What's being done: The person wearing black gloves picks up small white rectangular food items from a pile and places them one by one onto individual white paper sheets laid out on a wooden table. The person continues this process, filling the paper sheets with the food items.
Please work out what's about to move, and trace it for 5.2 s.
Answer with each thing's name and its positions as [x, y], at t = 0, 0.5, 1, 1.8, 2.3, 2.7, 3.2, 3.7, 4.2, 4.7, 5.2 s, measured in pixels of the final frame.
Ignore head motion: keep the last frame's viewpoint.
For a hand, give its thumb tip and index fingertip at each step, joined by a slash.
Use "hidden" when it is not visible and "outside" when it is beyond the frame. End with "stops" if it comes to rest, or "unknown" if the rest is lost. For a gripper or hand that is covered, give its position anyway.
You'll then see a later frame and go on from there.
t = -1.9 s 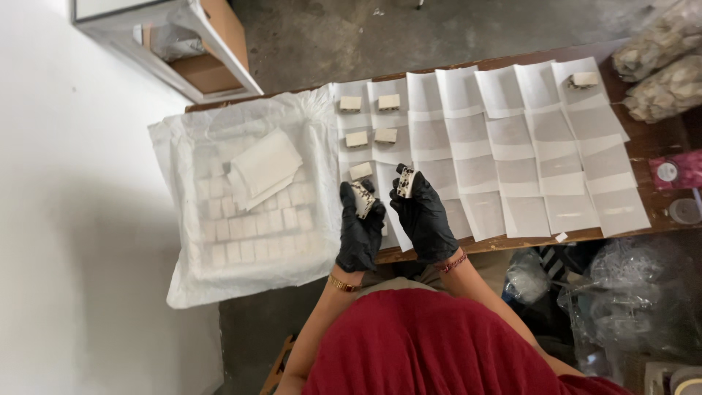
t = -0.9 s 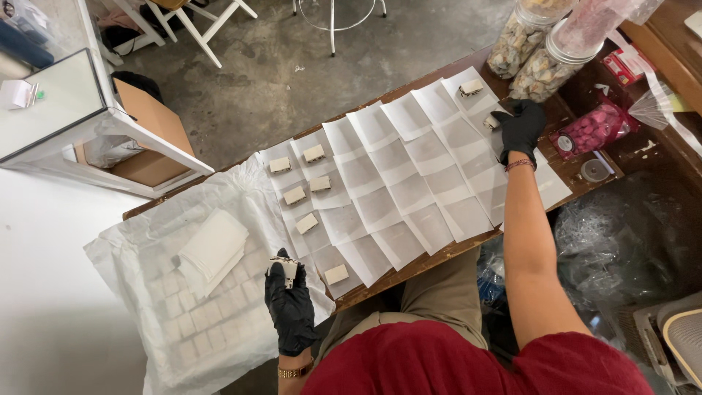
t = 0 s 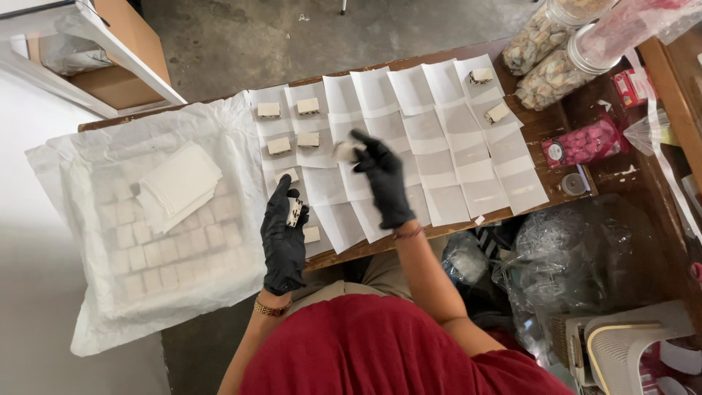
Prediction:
white nougat piece: [347, 151] [446, 85] [436, 84] stops
white nougat piece: [294, 212] [249, 219] [282, 202] [460, 115] [456, 118] stops
large white parchment cover sheet: [159, 219] [159, 219] [159, 219] [159, 219] [159, 219] [159, 219] [154, 213] [139, 192] [146, 207] [151, 193] [155, 179]
strip of joined nougat pieces: [175, 275] [175, 275] [175, 275] [175, 275] [175, 275] [175, 275] [175, 275] [175, 275] [186, 269] [194, 263] [171, 266]
left hand: [283, 199]/[283, 188] [254, 219]/[235, 199] [291, 203]/[241, 170] [233, 222]/[218, 203] [178, 247]/[162, 239] [135, 343]/[99, 325] [79, 345]/[76, 333] [158, 278]/[99, 281] [118, 258]/[84, 274] [118, 266]/[107, 278] [119, 264]/[127, 262]
right hand: [359, 149]/[358, 132] [454, 69]/[459, 69] [369, 120]/[365, 109] [467, 107]/[470, 113] [400, 103]/[411, 94] [196, 276]/[175, 255] [186, 276]/[172, 268] [150, 240]/[143, 230] [161, 312]/[146, 316] [178, 252]/[168, 240] [185, 228]/[183, 218]

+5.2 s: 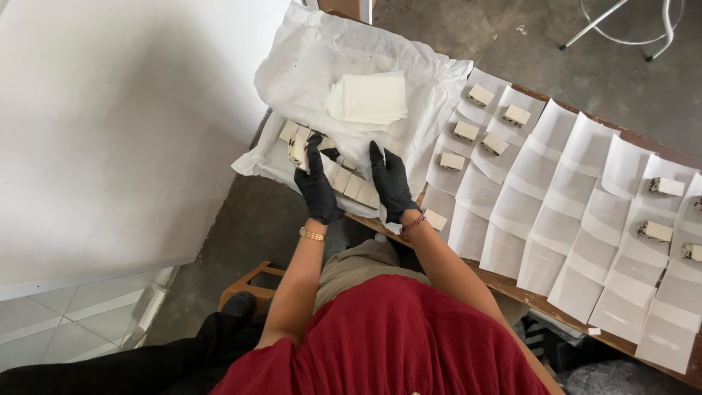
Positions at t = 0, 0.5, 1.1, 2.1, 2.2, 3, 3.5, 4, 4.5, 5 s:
large white parchment cover sheet: [356, 93] [346, 110] [359, 104] stops
strip of joined nougat pieces: [332, 170] [275, 186] [344, 154] [585, 148] [598, 157] [609, 298] [590, 287] [588, 281] [598, 289] [600, 296]
white nougat piece: hidden [338, 185] [398, 177] outside outside [697, 294] stops
white nougat piece: hidden [322, 186] [380, 170] [612, 182] [624, 196] [685, 285] outside [694, 349] hidden hidden
small white paper sheet: [666, 343] [666, 343] [666, 343] [666, 343] [666, 343] [666, 343] [666, 343] [666, 343] outside outside
white nougat piece: hidden [305, 185] [365, 161] [639, 174] [656, 188] outside [683, 282] [687, 282] outside outside
left hand: [314, 144]/[315, 145] [265, 169]/[263, 170] [301, 132]/[329, 116] [577, 102]/[608, 118] [590, 113]/[618, 132] [701, 329]/[666, 325] [663, 290]/[651, 297] [664, 304]/[641, 287] [674, 332]/[650, 310] [682, 331]/[652, 314]
right hand: [371, 152]/[370, 142] [348, 171]/[353, 147] [392, 171]/[389, 161] outside outside [679, 279]/[679, 265] outside [690, 331]/outside outside outside

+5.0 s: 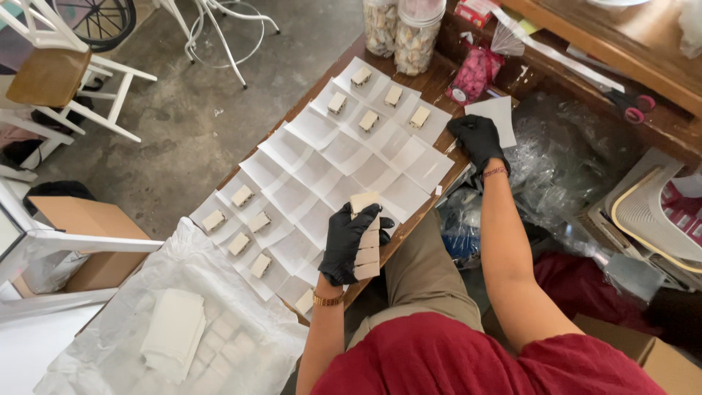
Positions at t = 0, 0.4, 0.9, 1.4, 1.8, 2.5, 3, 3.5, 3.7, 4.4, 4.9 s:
strip of joined nougat pieces: [367, 236] [360, 236] [357, 239] [360, 240] [359, 264] [345, 246] [350, 242] [360, 246] [360, 251] [341, 216] [328, 208]
small white paper sheet: [493, 120] [481, 128] [482, 126] [447, 134] stops
white nougat piece: [365, 202] [356, 202] [351, 206] [357, 200] [377, 219] [456, 147] [443, 129] [434, 137] stops
white nougat piece: hidden hidden hidden hidden hidden [328, 224] [329, 220] [360, 220] [361, 222] [349, 193] [355, 201]
white nougat piece: hidden hidden hidden hidden hidden [337, 237] [339, 232] [360, 238] [358, 242] [344, 210] [337, 206]
left hand: [394, 205]/[387, 207] [380, 205]/[375, 207] [375, 207]/[371, 209] [384, 213]/[374, 204] [395, 240]/[390, 233] [332, 211]/[345, 207] [329, 208]/[340, 205] [325, 199]/[356, 197] [336, 208]/[352, 195] [264, 199]/[293, 186] [327, 199]/[321, 204]
right hand: [450, 125]/[452, 124] [454, 129]/[451, 125] [488, 127]/[501, 129] [451, 132]/[480, 106] [373, 220]/[364, 198] [449, 140]/[461, 123] [440, 124]/[452, 115] [393, 172]/[388, 168] [359, 223]/[356, 213] [340, 197]/[341, 187] [352, 197]/[355, 191]

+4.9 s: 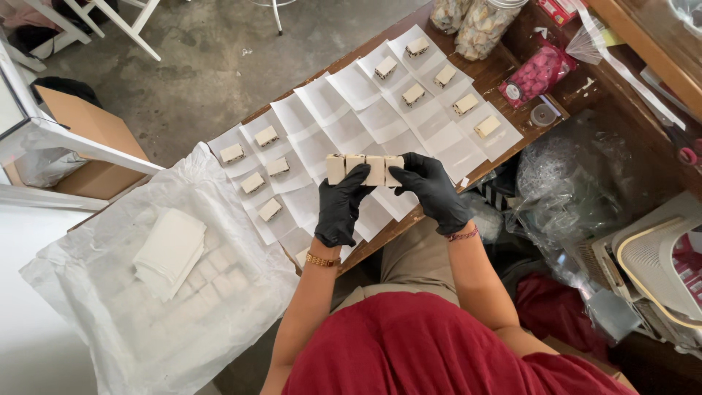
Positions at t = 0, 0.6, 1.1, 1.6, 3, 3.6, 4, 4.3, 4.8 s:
strip of joined nougat pieces: [364, 170] [372, 173] [369, 173] [343, 173] [343, 187] [340, 187] [340, 187] [342, 188] [356, 186]
white nougat piece: [394, 170] [397, 174] [409, 173] [393, 166] [435, 144] [442, 144] [452, 145] [461, 143] [510, 136]
white nougat piece: [374, 170] [381, 171] [384, 173] [366, 168] [364, 179] [363, 181] [363, 183] [365, 184] [377, 186]
left hand: [368, 160]/[358, 164] [372, 163]/[372, 157] [367, 162]/[371, 162] [348, 177]/[362, 171] [357, 184]/[344, 179] [354, 177]/[341, 187] [355, 177]/[339, 177] [352, 182]/[343, 184] [355, 181]/[348, 178]
right hand: [391, 165]/[394, 161] [402, 165]/[383, 161] [412, 171]/[408, 154] [395, 164]/[401, 149] [431, 144]/[435, 132] [437, 141]/[441, 131] [446, 145]/[453, 132] [464, 136]/[465, 125] [499, 127]/[519, 118]

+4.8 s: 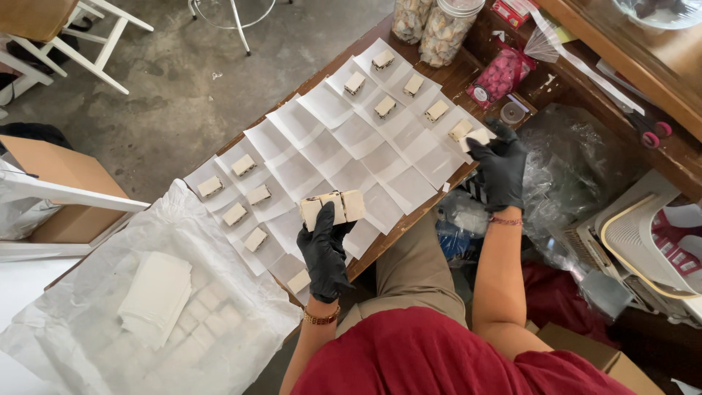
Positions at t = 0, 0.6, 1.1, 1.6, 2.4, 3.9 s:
strip of joined nougat pieces: [332, 208] [338, 204] [338, 205] [334, 208] [352, 258] [310, 219]
white nougat piece: [477, 139] [438, 157] [436, 164] stops
white nougat piece: [353, 205] [359, 201] [362, 201] [358, 204] [373, 237] [387, 161]
left hand: [330, 203]/[324, 201] [335, 200]/[325, 200] [343, 205]/[336, 198] [334, 193]/[344, 207] [375, 260]/[366, 253] [311, 203]/[304, 205]
right hand: [465, 133]/[483, 121] [431, 154]/[449, 135] [357, 202]/[357, 190] [362, 195]/[353, 188] [355, 234]/[350, 226] [389, 147]/[390, 143]

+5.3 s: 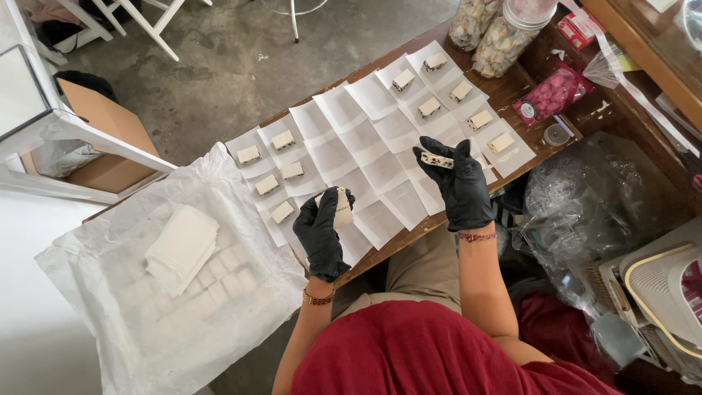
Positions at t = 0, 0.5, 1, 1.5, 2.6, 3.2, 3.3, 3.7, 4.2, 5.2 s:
strip of joined nougat pieces: [337, 206] [334, 207] [334, 211] [334, 219] [304, 240] [303, 243] [302, 245] [302, 247] [301, 248] [313, 237]
white nougat piece: [437, 160] [439, 160] [421, 169] [408, 164] [377, 187] [376, 179] [376, 180] [380, 188] [381, 182] [415, 161]
left hand: [337, 188]/[331, 187] [340, 188]/[331, 187] [336, 194]/[330, 192] [337, 202]/[328, 201] [303, 227]/[305, 235] [299, 230]/[302, 237] [299, 232]/[301, 239] [299, 234]/[300, 245] [300, 235]/[300, 250] [310, 225]/[313, 228]
right hand: [449, 145]/[432, 140] [420, 161]/[431, 142] [422, 155]/[422, 146] [399, 169]/[402, 157] [370, 192]/[370, 180] [371, 182]/[372, 169] [372, 184]/[373, 165] [386, 190]/[371, 189] [382, 187]/[377, 173] [409, 162]/[418, 150]

